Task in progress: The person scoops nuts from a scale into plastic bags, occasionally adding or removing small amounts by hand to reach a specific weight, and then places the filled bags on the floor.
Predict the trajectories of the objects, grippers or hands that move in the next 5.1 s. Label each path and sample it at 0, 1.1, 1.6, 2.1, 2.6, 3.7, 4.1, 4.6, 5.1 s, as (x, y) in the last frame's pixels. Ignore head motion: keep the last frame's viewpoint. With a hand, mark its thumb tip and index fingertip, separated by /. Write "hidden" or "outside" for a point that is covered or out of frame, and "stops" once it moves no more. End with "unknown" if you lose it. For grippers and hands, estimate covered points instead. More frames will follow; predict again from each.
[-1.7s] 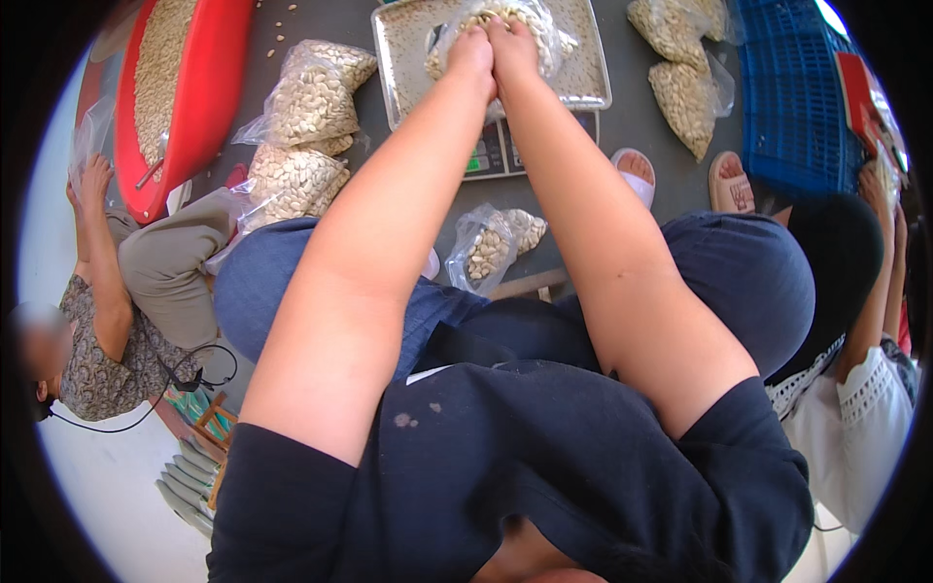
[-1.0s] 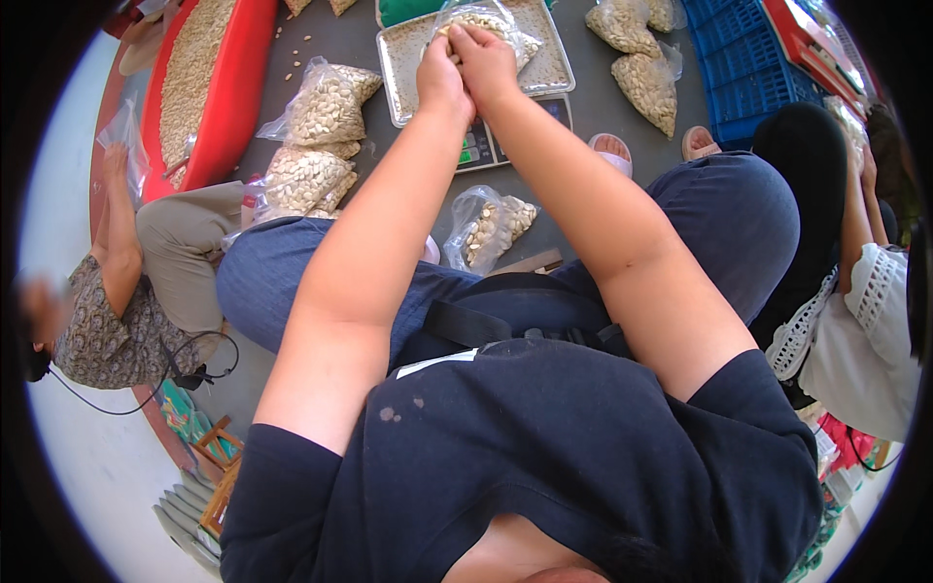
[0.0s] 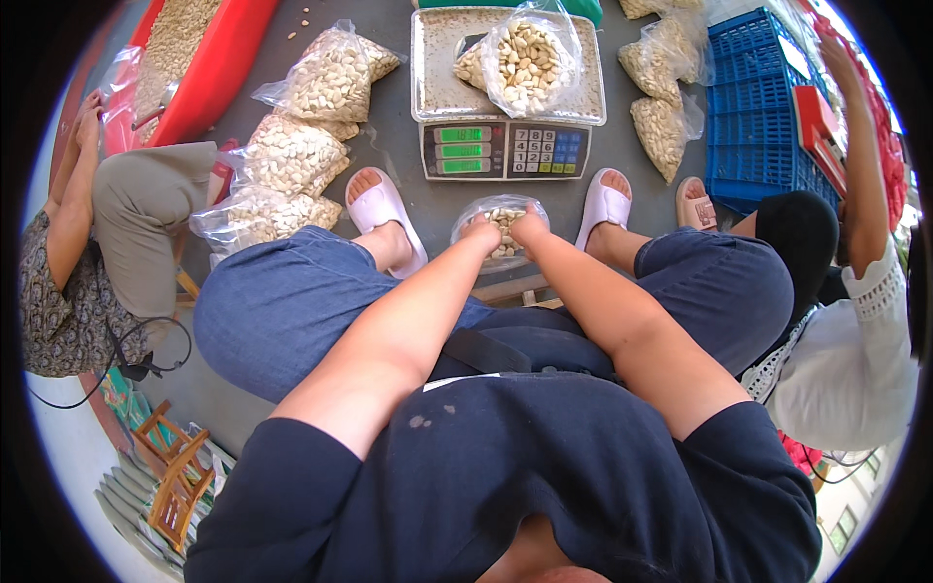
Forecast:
clear plastic bag of nuts: (520, 63) (506, 59) (492, 66) (488, 73) (487, 66) (658, 58) (671, 49) stops
left hand: (496, 231)/(480, 213) (326, 106)/(319, 92) (407, 50)/(393, 46) (401, 93)/(382, 84) (439, 121)/(419, 114) (455, 93)/(439, 77) (326, 90)/(298, 43) (326, 77)/(324, 80) (296, 40)/(297, 46)
right hand: (510, 222)/(523, 210) (513, 65)/(514, 57) (533, 49)/(542, 54) (484, 220)/(485, 210) (536, 34)/(553, 65) (672, 106)/(669, 109) (559, 87)/(565, 89) (564, 84)/(568, 84) (559, 79)/(558, 78)

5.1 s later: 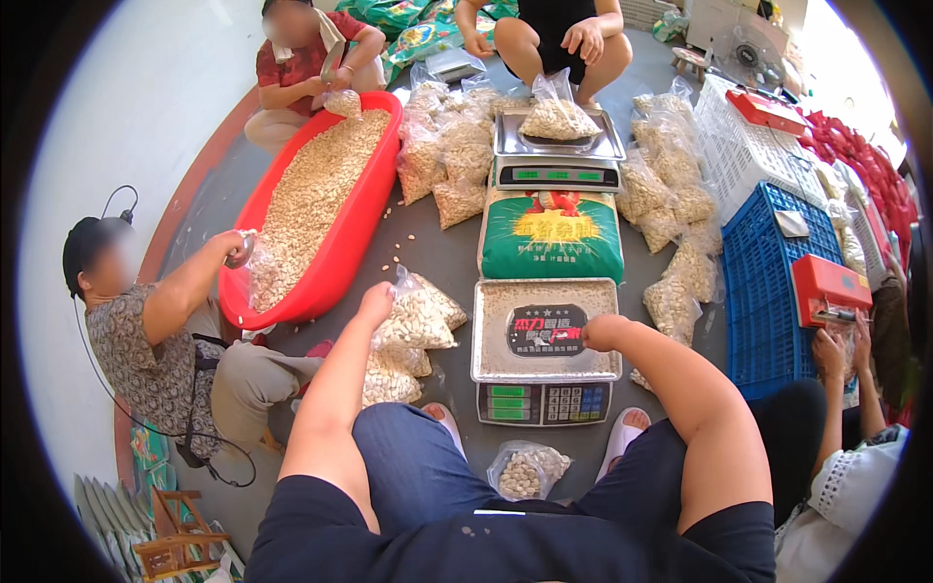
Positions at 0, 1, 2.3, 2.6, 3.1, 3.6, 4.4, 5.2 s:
clear plastic bag of nuts: (414, 316) (550, 355) (533, 346) (527, 363) (521, 353) (531, 336) (542, 315) (545, 321)
left hand: (391, 291)/(391, 294) (563, 327)/(544, 322) (524, 314)/(501, 295) (507, 338)/(488, 306) (466, 381)/(459, 371) (572, 324)/(579, 320) (530, 304)/(531, 304) (539, 298)/(550, 305)
right hand: (585, 344)/(586, 341) (591, 326)/(595, 324) (591, 317)/(600, 299) (578, 310)/(586, 295) (563, 318)/(557, 313) (572, 325)/(571, 307) (548, 303)/(555, 305) (553, 308)/(547, 307)

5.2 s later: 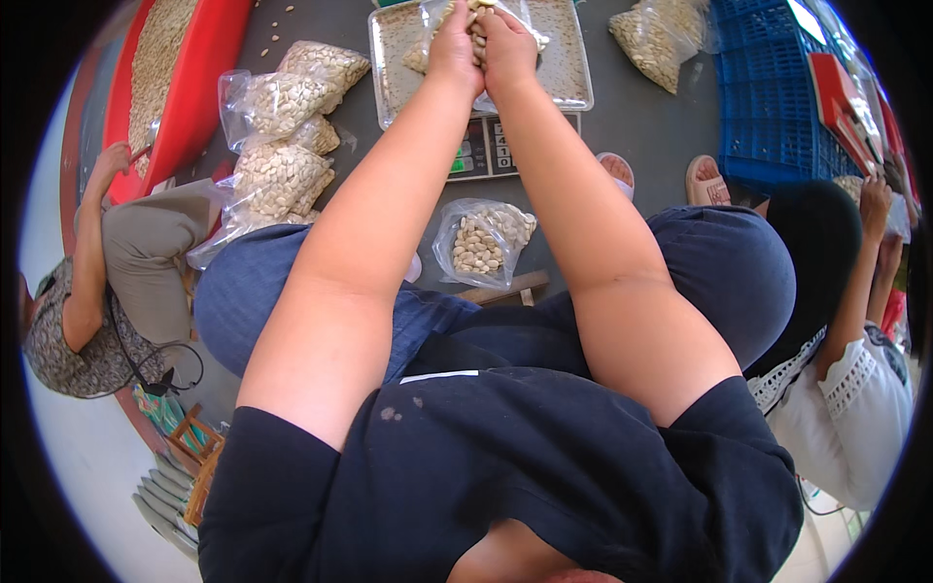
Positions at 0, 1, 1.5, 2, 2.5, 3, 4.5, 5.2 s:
clear plastic bag of nuts: (474, 36) (474, 36) (474, 36) (474, 36) (481, 54) (468, 51) (478, 42) (425, 67)
left hand: (457, 6)/(476, 11) (441, 191)/(455, 191) (490, 229)/(495, 227) (479, 207)/(486, 212) (376, 109)/(393, 90) (285, 116)/(289, 116) (308, 132)/(308, 139) (359, 96)/(358, 97)
right hand: (481, 14)/(472, 15) (442, 195)/(444, 198) (503, 223)/(503, 203) (513, 230)/(506, 209) (460, 23)/(474, 8) (462, 33)/(472, 23) (469, 58)/(483, 47) (465, 208)/(465, 199)

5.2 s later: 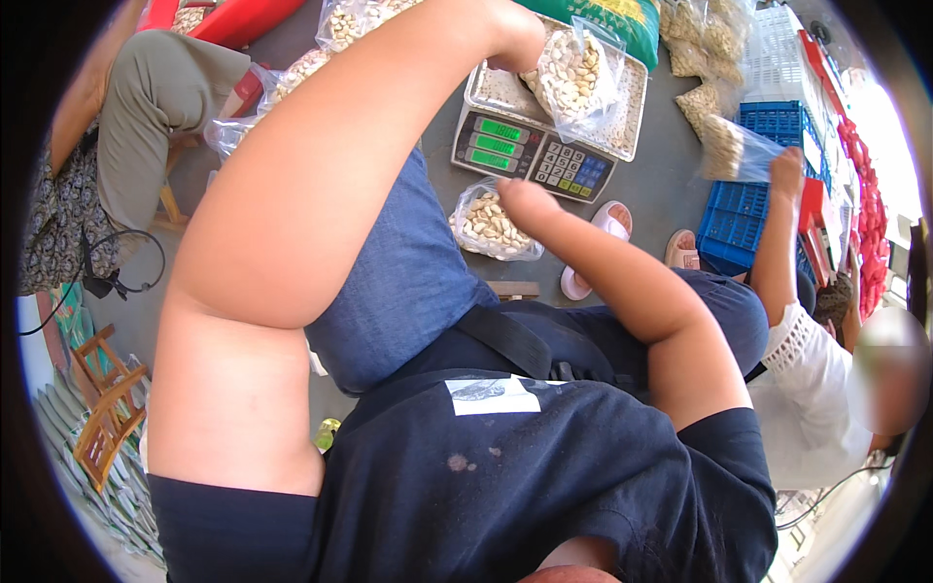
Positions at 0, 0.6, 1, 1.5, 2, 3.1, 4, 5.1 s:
clear plastic bag of nuts: (573, 76) (587, 81) (620, 89) (702, 162) (678, 179) stops
clear plastic bag of nuts: (354, 22) (354, 22) (354, 22) (368, 27) (363, 40) (590, 67) (576, 77) (555, 76)
left hand: (511, 64)/(501, 63) (587, 95)/(550, 73) (606, 38)/(590, 41) outside (335, 8)/(338, 9) outside (604, 38)/(596, 42) (550, 48)/(547, 60)
right hand: (506, 201)/(506, 193) (618, 137)/(600, 106) (672, 86)/(667, 87) (724, 162)/(725, 172) (670, 127)/(668, 125) (673, 86)/(668, 77) (587, 71)/(586, 67) (567, 56)/(578, 64)

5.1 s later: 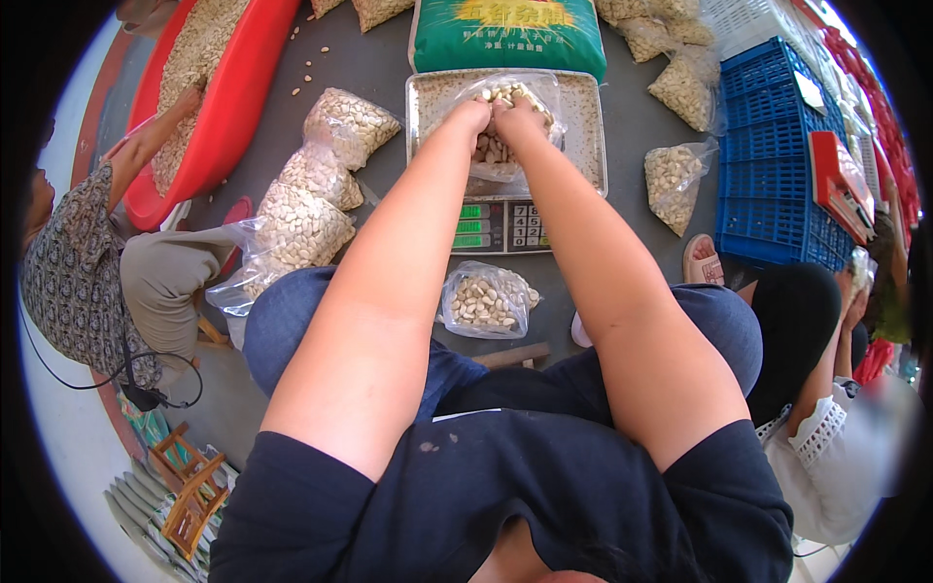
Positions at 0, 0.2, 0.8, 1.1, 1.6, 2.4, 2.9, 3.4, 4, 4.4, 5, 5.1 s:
clear plastic bag of nuts: (499, 128) (491, 123) (495, 125) (495, 125) (495, 125) (495, 125) (488, 116) (492, 125) (432, 223) (453, 190) (489, 125) (482, 127)
left hand: (481, 100)/(486, 112) (480, 92)/(495, 107) (474, 88)/(491, 91) (461, 103)/(481, 105) (445, 137)/(469, 132) (501, 290)/(502, 285) (369, 250)/(362, 225) (431, 250)/(412, 233) (419, 212)/(398, 190) (437, 196)/(416, 179) (448, 122)/(422, 127) (446, 127)/(428, 133)
right hand: (497, 105)/(517, 105) (498, 90)/(496, 99) (488, 86)/(483, 87) (479, 103)/(472, 103) (463, 138)/(458, 139) (514, 291)/(509, 288) (493, 113)/(494, 106) (495, 107)/(502, 112) (485, 277)/(493, 269) (486, 297)/(485, 284) (524, 154)/(524, 143) (521, 154)/(520, 147)

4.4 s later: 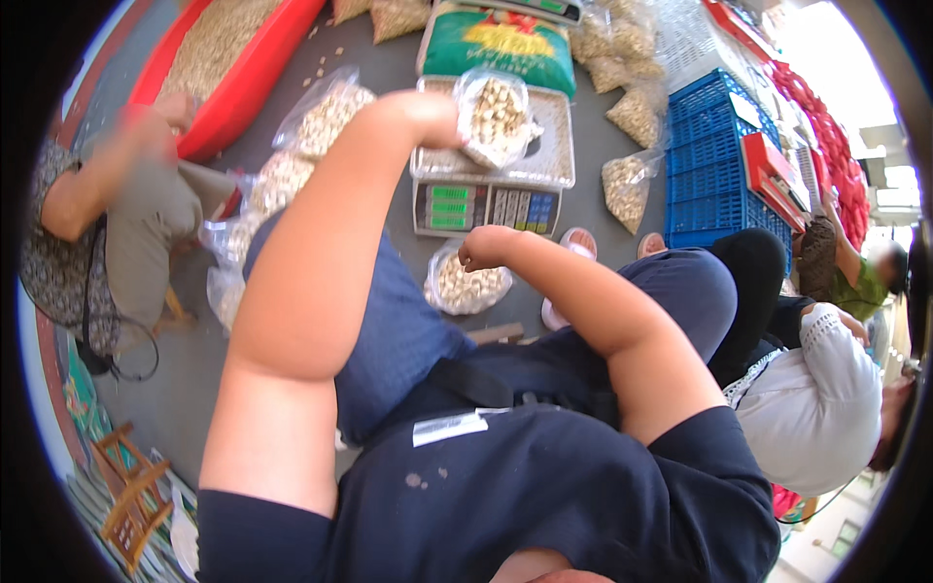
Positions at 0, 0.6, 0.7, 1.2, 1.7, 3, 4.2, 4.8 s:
clear plastic bag of nuts: (494, 117) (491, 112) (486, 113) (661, 117) (618, 120) (609, 120) stops
clear plastic bag of nuts: (328, 117) (328, 117) (328, 117) (328, 117) (336, 118) (438, 99) (503, 133) (502, 140)
left hand: (464, 137)/(444, 130) (448, 114)/(423, 119) (444, 120)/(427, 125) (506, 26)/(501, 28) (346, 55)/(336, 65) (363, 46)/(368, 56) (511, 64)/(522, 61) (495, 131)/(485, 123)
right hand: (472, 264)/(470, 255) (511, 143)/(510, 136) (511, 139)/(509, 136) (635, 67)/(638, 75) (635, 126)/(642, 134) (507, 65)/(518, 56) (499, 100)/(496, 94) (528, 139)/(533, 140)

